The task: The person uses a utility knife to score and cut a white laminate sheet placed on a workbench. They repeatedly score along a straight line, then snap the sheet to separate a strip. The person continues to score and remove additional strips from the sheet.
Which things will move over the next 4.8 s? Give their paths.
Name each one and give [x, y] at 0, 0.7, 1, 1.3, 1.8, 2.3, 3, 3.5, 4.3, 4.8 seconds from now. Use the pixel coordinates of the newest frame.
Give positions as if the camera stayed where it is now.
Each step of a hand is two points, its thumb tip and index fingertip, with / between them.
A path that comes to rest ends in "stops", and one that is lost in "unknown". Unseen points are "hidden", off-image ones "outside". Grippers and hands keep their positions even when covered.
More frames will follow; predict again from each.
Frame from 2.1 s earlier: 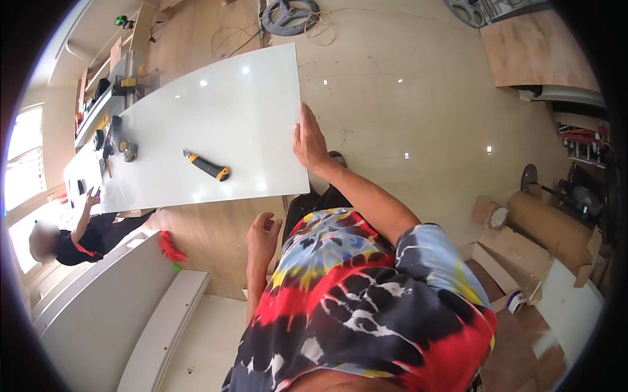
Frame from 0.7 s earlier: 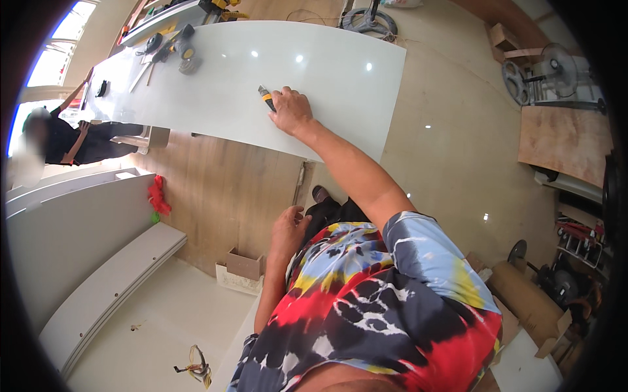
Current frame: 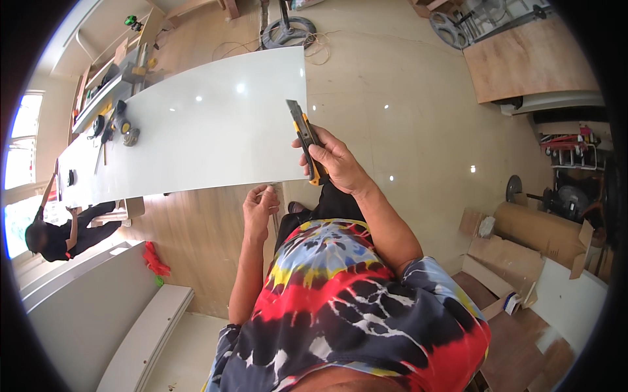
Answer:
yellow and black utility knife: [307, 142] [349, 110] [338, 98] [322, 64] [310, 51] [322, 148] [335, 86] [334, 109] [332, 166] [314, 55]
left hand: [270, 188]/[268, 188] [262, 177]/[263, 182] [262, 180]/[264, 184] [265, 183]/[265, 186] [268, 182]/[268, 185] [270, 176]/[271, 179] [269, 175]/[270, 178] [269, 176]/[270, 179] [267, 173]/[269, 175] [266, 178]/[268, 181]
right hand: [311, 145]/[300, 131] [340, 101]/[335, 97] [325, 72]/[320, 78] [312, 61]/[312, 57] [301, 50]/[303, 49] [312, 147]/[310, 143] [305, 78]/[308, 78] [308, 103]/[308, 100] [314, 167]/[309, 162] [301, 52]/[303, 55]

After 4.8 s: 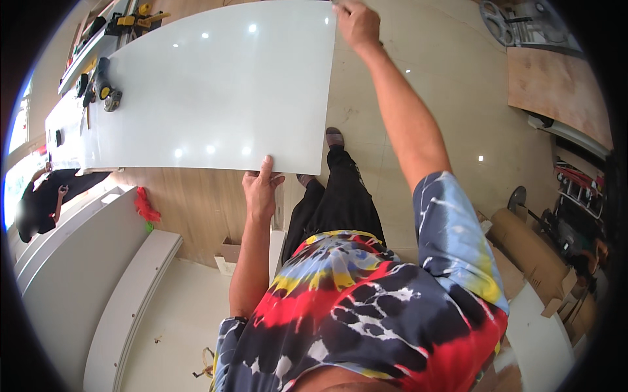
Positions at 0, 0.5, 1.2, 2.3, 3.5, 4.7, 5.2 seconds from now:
yellow and black utility knife: [351, 16] [348, 149] [380, 186] [335, 96] [373, 138] [379, 82] [347, 12]
left hand: [268, 157]/[270, 157] [269, 147]/[271, 148] [311, 134]/[303, 100] [296, 178]/[293, 145] [300, 166]/[275, 134] [326, 89]/[329, 75] [257, 148]/[242, 134]
right hand: [334, 8]/[336, 11] [325, 141]/[320, 136] [394, 151]/[390, 154] [323, 89]/[323, 87] [351, 118]/[352, 115] [369, 75]/[370, 76] [330, 8]/[334, 6]

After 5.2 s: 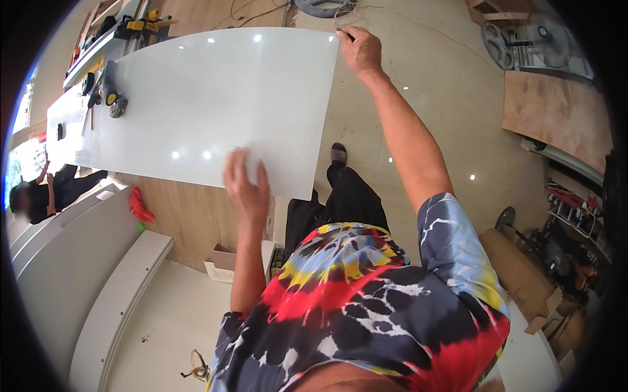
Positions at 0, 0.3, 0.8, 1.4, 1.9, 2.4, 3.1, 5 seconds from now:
yellow and black utility knife: [351, 38] [369, 72] [366, 54] [352, 139] [335, 208] [358, 205] [414, 171] [366, 69]
left hand: [258, 165]/[245, 151] [239, 135]/[223, 122] unknown
right hand: [336, 33]/[340, 31] [336, 53]/[340, 51] [337, 35]/[341, 34] [322, 128]/[321, 123] [313, 204]/[309, 200] [375, 169]/[371, 173] [419, 142]/[414, 147] [348, 43]/[346, 45]

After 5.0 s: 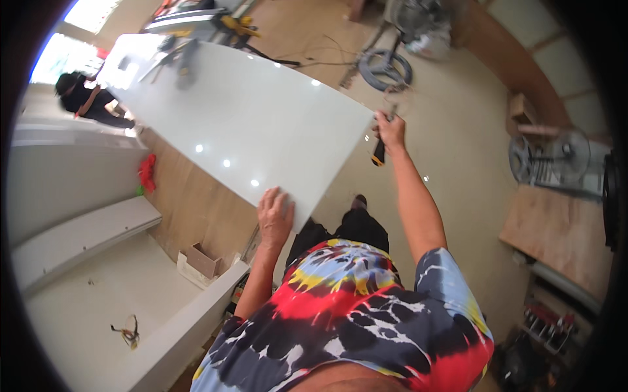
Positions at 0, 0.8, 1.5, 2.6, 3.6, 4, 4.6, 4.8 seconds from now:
yellow and black utility knife: [383, 140] [401, 122] [402, 117] [235, 254] [139, 146] [130, 138] [117, 125] [118, 112]
left hand: [289, 204]/[284, 196] [293, 215]/[300, 213] [292, 213]/[313, 214] [224, 239]/[232, 235] [161, 177]/[167, 177] [145, 144]/[149, 143] [130, 110]/[133, 109] [136, 112]/[141, 111]
right hand: [376, 114]/[375, 115] [392, 98]/[397, 103] [384, 100]/[386, 103] [218, 228]/[214, 233] [133, 136]/[135, 139] [127, 133]/[131, 129] [115, 121]/[120, 120] [116, 110]/[121, 108]

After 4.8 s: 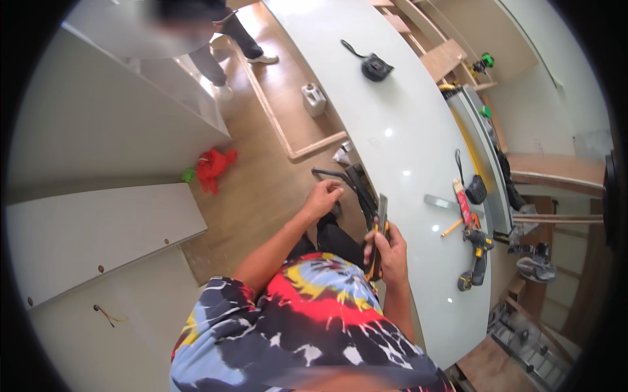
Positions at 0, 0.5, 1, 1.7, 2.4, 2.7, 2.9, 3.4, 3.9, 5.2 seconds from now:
yellow and black utility knife: [378, 241] [408, 205] [379, 195] [372, 145] [358, 178] [379, 252] [397, 297] [392, 274] [390, 254] [408, 221]
left hand: [341, 190]/[339, 185] [344, 155]/[332, 145] [356, 129]/[338, 122] [286, 21]/[277, 23] [264, 19]/[266, 21] [320, 161]/[318, 161] [350, 180]/[342, 179] [364, 180]/[364, 179] [366, 204]/[365, 196] [367, 157]/[362, 138]
right hand: [377, 233]/[374, 221] [409, 197]/[407, 190] [376, 189]/[378, 184] [371, 137]/[377, 136] [353, 170]/[360, 172] [377, 246]/[379, 244] [407, 290]/[407, 288] [403, 266]/[400, 260] [402, 251]/[387, 240] [407, 216]/[402, 207]

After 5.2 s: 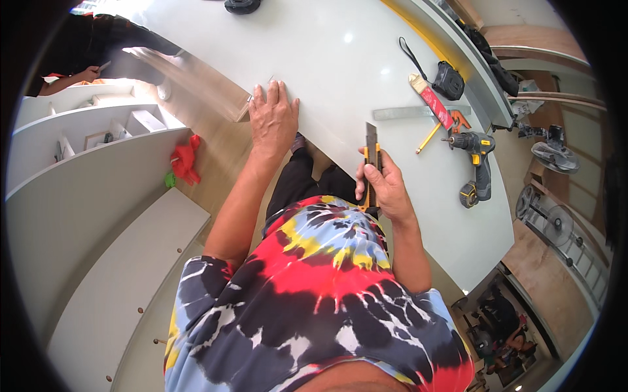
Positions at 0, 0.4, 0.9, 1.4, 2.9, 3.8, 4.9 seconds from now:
yellow and black utility knife: [371, 169] [368, 176] [357, 190] [402, 188] [389, 173] [326, 110] [350, 77]
left hand: [296, 101]/[280, 82] [295, 97]/[278, 76] [284, 96]/[267, 77] [354, 164]/[339, 119] [324, 96]/[313, 94] [275, 87]/[269, 92] [327, 87]/[321, 93]
right hand: [366, 164]/[359, 150] [366, 173]/[355, 155] [355, 199]/[347, 183] [400, 186]/[396, 173] [387, 172]/[381, 158] [309, 108]/[323, 110] [333, 84]/[349, 81]

